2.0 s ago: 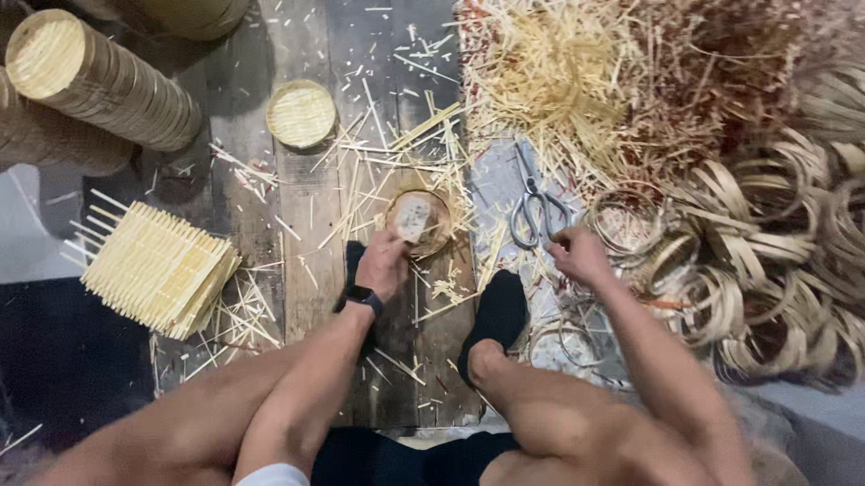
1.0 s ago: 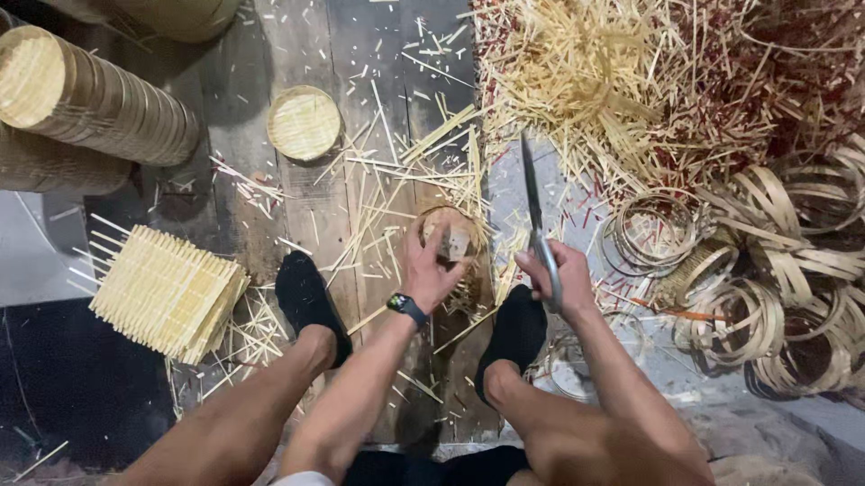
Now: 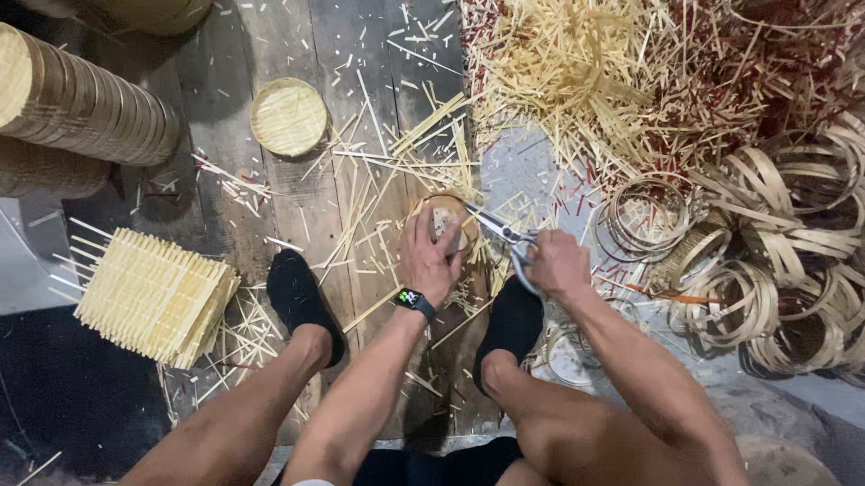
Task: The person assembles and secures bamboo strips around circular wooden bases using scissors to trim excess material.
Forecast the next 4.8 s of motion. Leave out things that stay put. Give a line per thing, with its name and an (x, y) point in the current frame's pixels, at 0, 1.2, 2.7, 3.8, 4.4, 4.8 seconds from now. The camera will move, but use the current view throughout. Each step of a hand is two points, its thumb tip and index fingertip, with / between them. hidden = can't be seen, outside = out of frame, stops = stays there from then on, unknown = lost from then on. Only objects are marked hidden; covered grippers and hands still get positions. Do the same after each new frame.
large metal scissors: (510, 236) (501, 225) (517, 224) (493, 223) (498, 221) (564, 205)
round wooden mold with block handle: (443, 225) (447, 234) (444, 232) (445, 240) stops
round woven bamboo tray: (443, 225) (446, 234) (444, 232) (445, 240) stops
left hand: (461, 254)/(458, 219) (453, 251)/(461, 220) (456, 249)/(426, 214) (460, 263)/(463, 227) (446, 273)/(470, 244) (415, 213)/(408, 208)
right hand: (529, 257)/(542, 248) (519, 240)/(539, 226) (537, 238)/(551, 226) (515, 239)/(533, 220) (523, 236)/(541, 224) (558, 238)/(599, 218)

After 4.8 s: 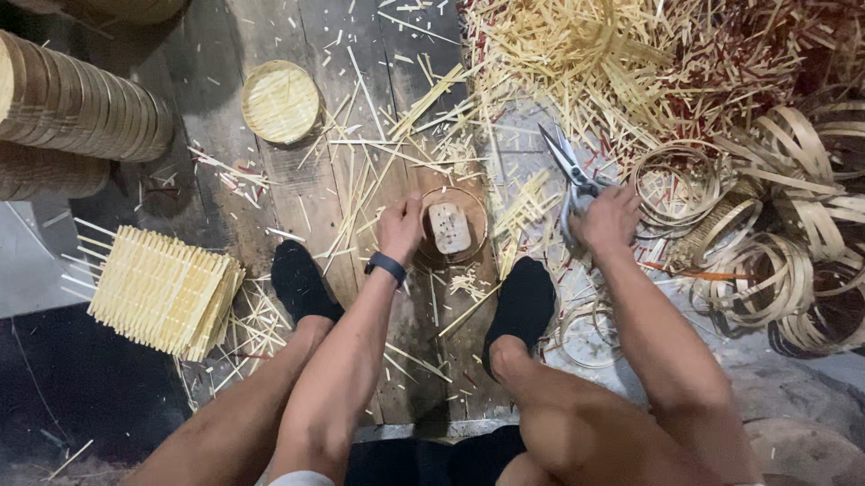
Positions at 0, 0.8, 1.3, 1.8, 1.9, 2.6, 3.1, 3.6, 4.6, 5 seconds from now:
round wooden mold with block handle: (450, 225) (471, 235) (464, 238) (463, 229) (466, 231) (478, 242) (501, 255) (506, 251) (454, 226) (451, 214)
round woven bamboo tray: (450, 227) (468, 239) (463, 240) (461, 231) (460, 227) (454, 229) (418, 229) (288, 100) stops
left hand: (420, 194)/(413, 190) (440, 212)/(441, 216) (436, 242)/(443, 242) (439, 244)/(444, 242) (440, 246)/(441, 232) (434, 205)/(438, 202) (456, 247)/(445, 228) (309, 159)/(315, 137) (426, 215)/(430, 218) (240, 250)/(190, 218)
right hand: (571, 214)/(614, 190) (498, 236)/(496, 243) (493, 238)/(494, 243) (492, 237)/(489, 249) (508, 228)/(499, 236) (484, 243)/(489, 234) (521, 249)/(520, 255) (526, 245)/(518, 248) (485, 206)/(465, 206) (485, 229)/(481, 239)

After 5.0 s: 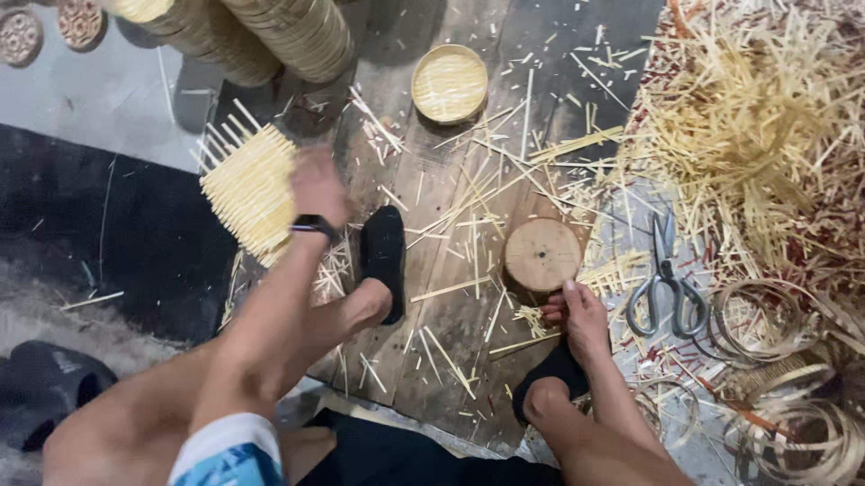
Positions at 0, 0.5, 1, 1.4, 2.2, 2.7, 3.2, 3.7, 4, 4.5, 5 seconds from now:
woven bamboo mat: (257, 189) (259, 173) (561, 263) (542, 263) (557, 258) stops
thin bamboo ring: hidden hidden hidden hidden hidden hidden (785, 349) (742, 352) (748, 371) (622, 398) (577, 310)
left hand: (344, 197)/(320, 150) (293, 166)/(288, 169) (539, 322)/(552, 305) (499, 254)/(490, 246) (458, 234)/(446, 220) (452, 231)/(444, 221) (488, 233)/(484, 218) (581, 285)/(586, 273) (662, 334)/(678, 311) (635, 249)/(601, 316) (569, 217)/(584, 253)
right hand: (568, 283)/(557, 289) (573, 285)/(562, 291) (573, 278)/(577, 271) (561, 278)/(574, 275) (732, 314)/(724, 317) (719, 329)/(716, 338) (756, 344)/(732, 350) (712, 371)/(709, 366) (766, 380)/(762, 345) (614, 341)/(625, 326) (603, 261)/(614, 244)

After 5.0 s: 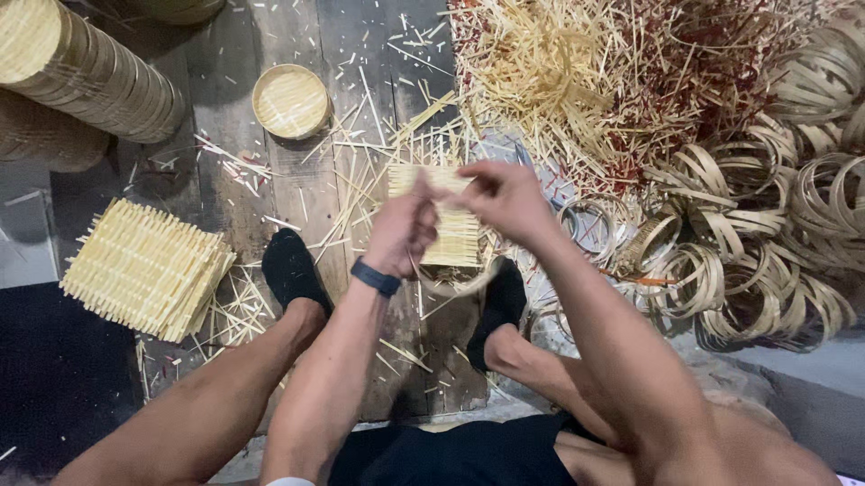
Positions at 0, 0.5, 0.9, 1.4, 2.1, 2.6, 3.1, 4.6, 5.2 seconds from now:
thin bamboo ring: (454, 246) (438, 227) (420, 204) (418, 207) (430, 226) (429, 220) (430, 224) stops
left hand: (414, 172)/(441, 198) (404, 174)/(394, 199) (368, 159)/(376, 183) (370, 159)/(376, 186) (396, 220)/(389, 213) (394, 213)/(387, 209) (398, 216)/(390, 212) (434, 187)/(428, 189) (436, 208)/(421, 190)
right hand: (452, 195)/(458, 180) (476, 175)/(479, 214) (494, 183)/(470, 211) (474, 196)/(455, 211) (464, 217)/(469, 211) (463, 211)/(467, 206) (464, 215)/(469, 210) (453, 226)/(454, 232) (495, 178)/(499, 189)

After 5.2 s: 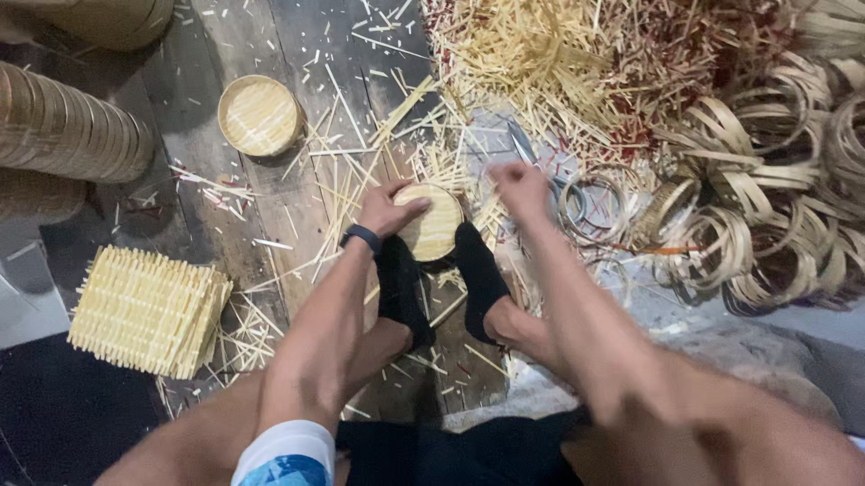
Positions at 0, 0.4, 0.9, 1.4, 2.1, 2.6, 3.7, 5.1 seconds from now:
large metal scissors: (535, 165) (535, 165) (535, 165) (536, 180) (519, 210) (507, 208) (504, 199) (489, 203)
round wooden mold with block handle: hidden (437, 219) (413, 235) (418, 213) (438, 217) stops
woven bamboo mat: (427, 221) (434, 204) (426, 234) (426, 209) (439, 210) (437, 213) (430, 206) (433, 218)
left hand: (429, 201)/(412, 183) (430, 240)/(439, 223) (430, 246)/(396, 218) (440, 236)/(421, 204) (455, 235)/(426, 198) (452, 240)/(436, 196) (460, 220)/(408, 196) (446, 250)/(445, 201)
right hand: (485, 162)/(493, 172) (587, 230)/(603, 214) (607, 204)/(606, 209) (544, 227)/(562, 202) (515, 234)/(531, 208) (521, 224)/(539, 206) (511, 221)/(537, 195) (524, 208)/(530, 198)

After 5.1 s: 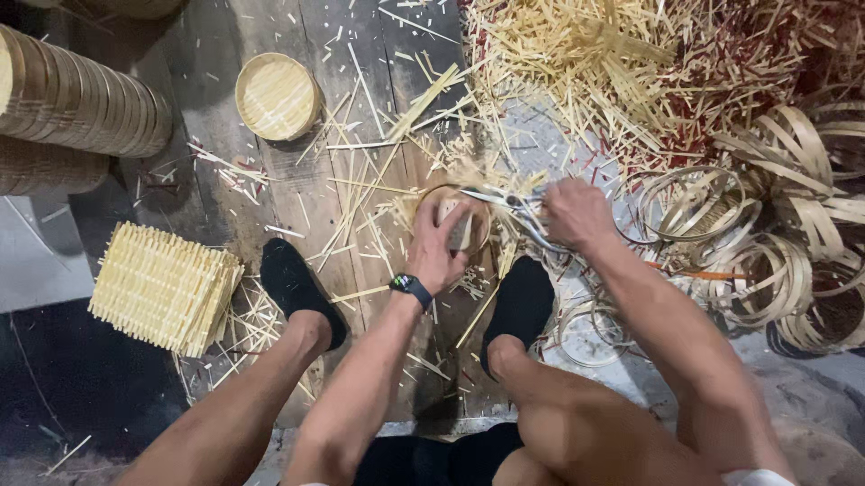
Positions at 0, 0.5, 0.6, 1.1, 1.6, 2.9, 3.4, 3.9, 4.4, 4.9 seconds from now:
large metal scissors: (514, 204) (521, 209) (527, 212) (523, 206) (516, 204) (538, 210) (567, 204) (535, 209) (558, 179) (558, 179)
round wooden mold with block handle: (453, 220) (454, 225) (454, 226) (448, 224) (450, 225) (455, 233) (457, 232) (461, 233) (462, 244) (462, 244)
woven bamboo mat: (450, 216) (453, 221) (454, 225) (448, 222) (450, 224) (457, 232) (457, 230) (461, 232) (462, 247) (462, 247)
thin bamboo ring: (453, 220) (454, 224) (454, 226) (448, 222) (450, 224) (457, 231) (457, 230) (462, 231) stops
left hand: (460, 252)/(462, 202) (455, 253)/(458, 208) (452, 253)/(459, 209) (473, 242)/(460, 210) (464, 246)/(441, 201) (448, 256)/(462, 216) (473, 239)/(426, 203) (479, 248)/(451, 215) (463, 207)/(447, 203) (456, 202)/(450, 203)
right hand: (551, 212)/(560, 201) (548, 221)/(564, 208) (548, 217)/(566, 204) (537, 229)/(562, 203) (533, 227)/(557, 201) (562, 223)/(565, 207) (553, 227)/(578, 230) (557, 223)/(572, 213) (497, 228)/(502, 216) (485, 224)/(489, 227)

